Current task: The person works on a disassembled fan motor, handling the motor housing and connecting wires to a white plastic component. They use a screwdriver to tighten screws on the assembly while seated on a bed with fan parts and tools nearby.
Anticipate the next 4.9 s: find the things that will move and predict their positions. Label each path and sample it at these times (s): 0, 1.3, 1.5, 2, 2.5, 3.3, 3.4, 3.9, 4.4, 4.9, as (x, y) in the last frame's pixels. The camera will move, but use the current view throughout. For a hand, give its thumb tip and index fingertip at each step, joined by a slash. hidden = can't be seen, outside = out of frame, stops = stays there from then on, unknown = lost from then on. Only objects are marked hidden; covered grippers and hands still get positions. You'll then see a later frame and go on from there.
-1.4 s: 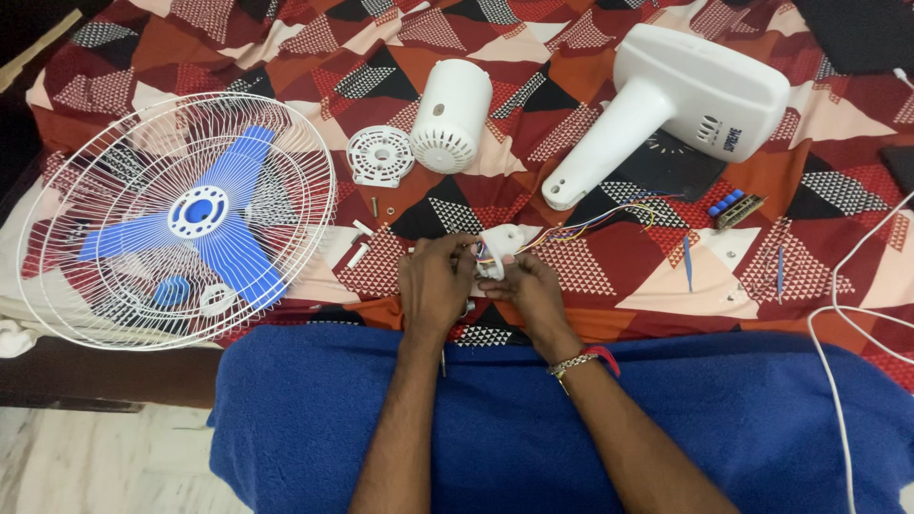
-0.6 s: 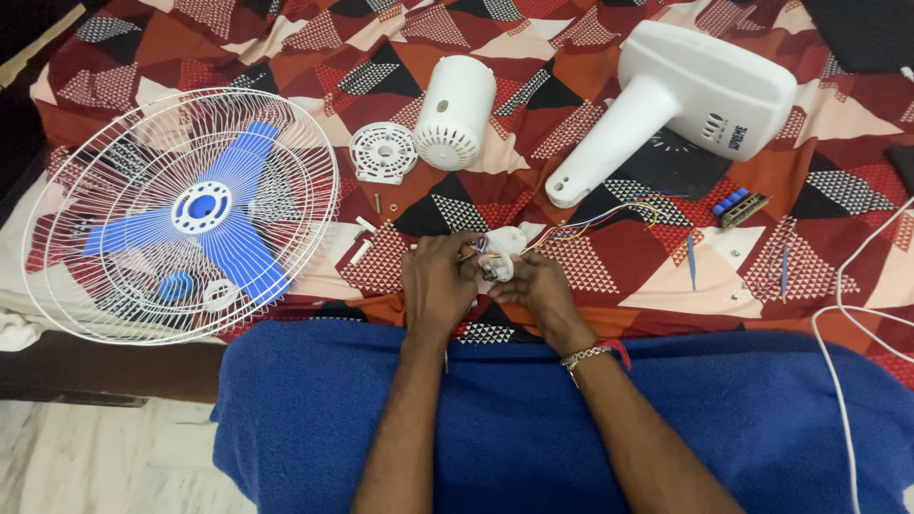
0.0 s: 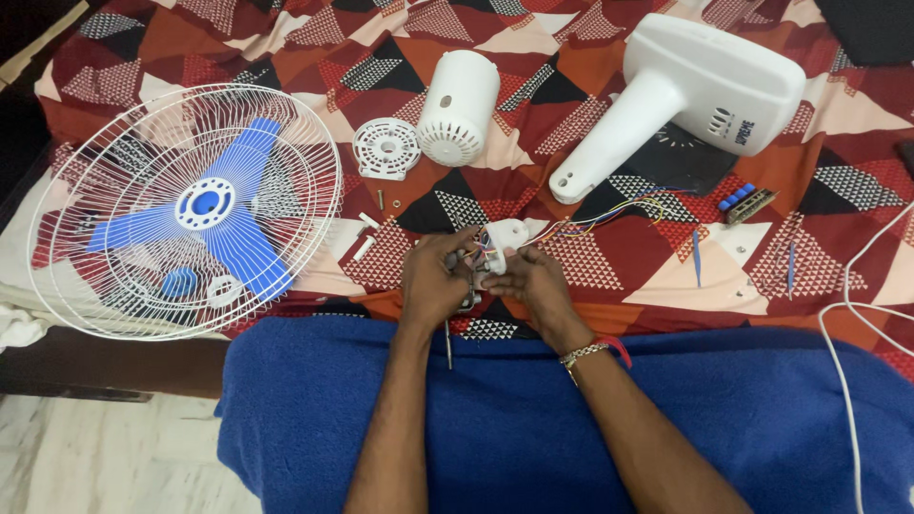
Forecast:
left hand: (464, 265)/(475, 230) (474, 255)/(441, 253) (463, 251)/(447, 258) (450, 250)/(466, 254) (443, 245)/(457, 249) (450, 244)/(464, 251) (451, 245)/(464, 254) (457, 245)/(454, 258) (455, 248)/(451, 260) (451, 245)/(444, 260)
right hand: (507, 259)/(498, 257) (545, 230)/(530, 230) (531, 234)/(519, 240) (537, 243)/(509, 254) (523, 254)/(517, 264) (520, 262)/(517, 265) (523, 265)/(516, 264) (509, 277)/(512, 260) (513, 269)/(513, 250) (506, 271)/(508, 246)

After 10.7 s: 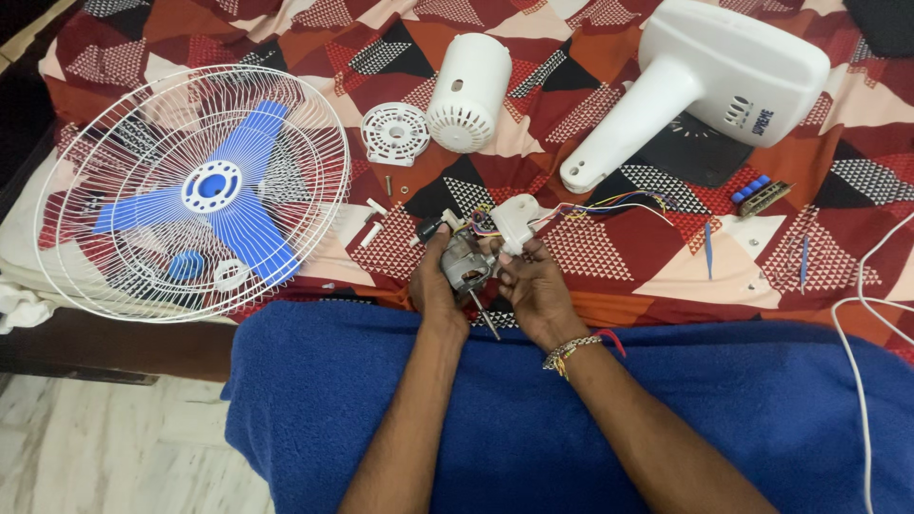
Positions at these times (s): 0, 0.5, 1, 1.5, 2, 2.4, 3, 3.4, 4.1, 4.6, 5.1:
metal fan motor with white plastic bracket and wires: (467, 260) (466, 259) (467, 257) (466, 256) (469, 255) (471, 255) (475, 254) (475, 248) (483, 245) (480, 246) (474, 244)
left hand: (442, 228)/(462, 232) (444, 225)/(462, 233) (444, 225)/(463, 235) (445, 224)/(462, 230) (448, 224)/(464, 232) (452, 223)/(466, 232) (464, 228)/(463, 240) (454, 222)/(468, 238) (457, 221)/(459, 244) (455, 221)/(458, 248) (436, 225)/(452, 232)
right hand: (502, 257)/(515, 241) (497, 257)/(512, 240) (503, 253)/(512, 234) (494, 250)/(504, 238) (494, 243)/(514, 241) (524, 266)/(536, 245) (515, 261)/(508, 246) (513, 256)/(511, 239) (514, 257)/(521, 242) (523, 257)/(513, 240) (512, 261)/(508, 267)

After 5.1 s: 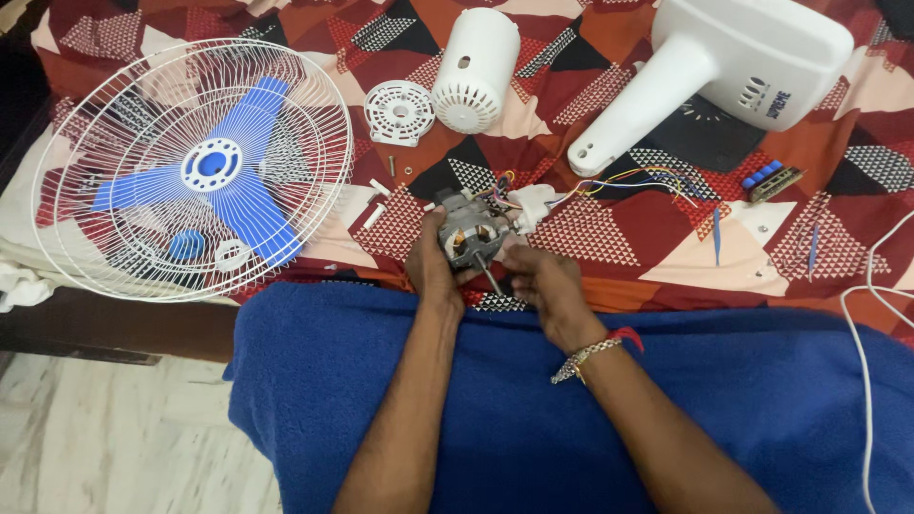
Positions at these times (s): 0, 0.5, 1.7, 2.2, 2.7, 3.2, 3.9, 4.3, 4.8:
metal fan motor with white plastic bracket and wires: (476, 231) (472, 242) (491, 242) (489, 242) (486, 240) stops
left hand: (437, 211)/(453, 219) (425, 229)/(473, 221) (465, 213)/(484, 222) (463, 213)/(483, 222) (462, 213)/(481, 222) (458, 214)/(481, 220) (456, 214)/(481, 219) (459, 212)/(481, 220) (450, 213)/(481, 217)
right hand: (513, 249)/(509, 255) (508, 246)/(497, 231) (524, 233)/(515, 239) (520, 234)/(511, 232) (522, 227)/(527, 216) (520, 234)/(525, 210) (515, 230)/(523, 218) (519, 237)/(525, 214) (513, 232)/(523, 205)

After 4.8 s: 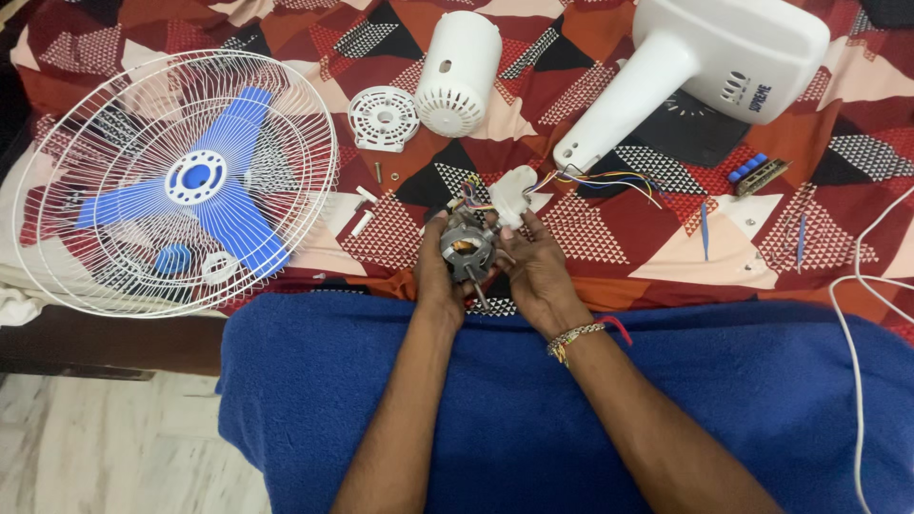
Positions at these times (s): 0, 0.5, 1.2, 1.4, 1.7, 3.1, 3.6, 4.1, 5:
metal fan motor with white plastic bracket and wires: (470, 241) (471, 243) (471, 244) (469, 246) (471, 244) (490, 235) (499, 212) stops
left hand: (438, 216)/(470, 219) (440, 214)/(470, 218) (439, 216)/(470, 219) (439, 216)/(470, 218) (438, 216)/(470, 216) (503, 252)/(480, 216) (499, 226)/(491, 191) (501, 224)/(500, 197) (505, 232)/(509, 201)
right hand: (503, 233)/(512, 206) (502, 231)/(518, 217) (502, 229)/(504, 210) (499, 233)/(502, 212) (500, 231)/(507, 219) (511, 233)/(518, 227) (504, 225)/(508, 202) (505, 220)/(512, 197) (517, 218)/(516, 203)

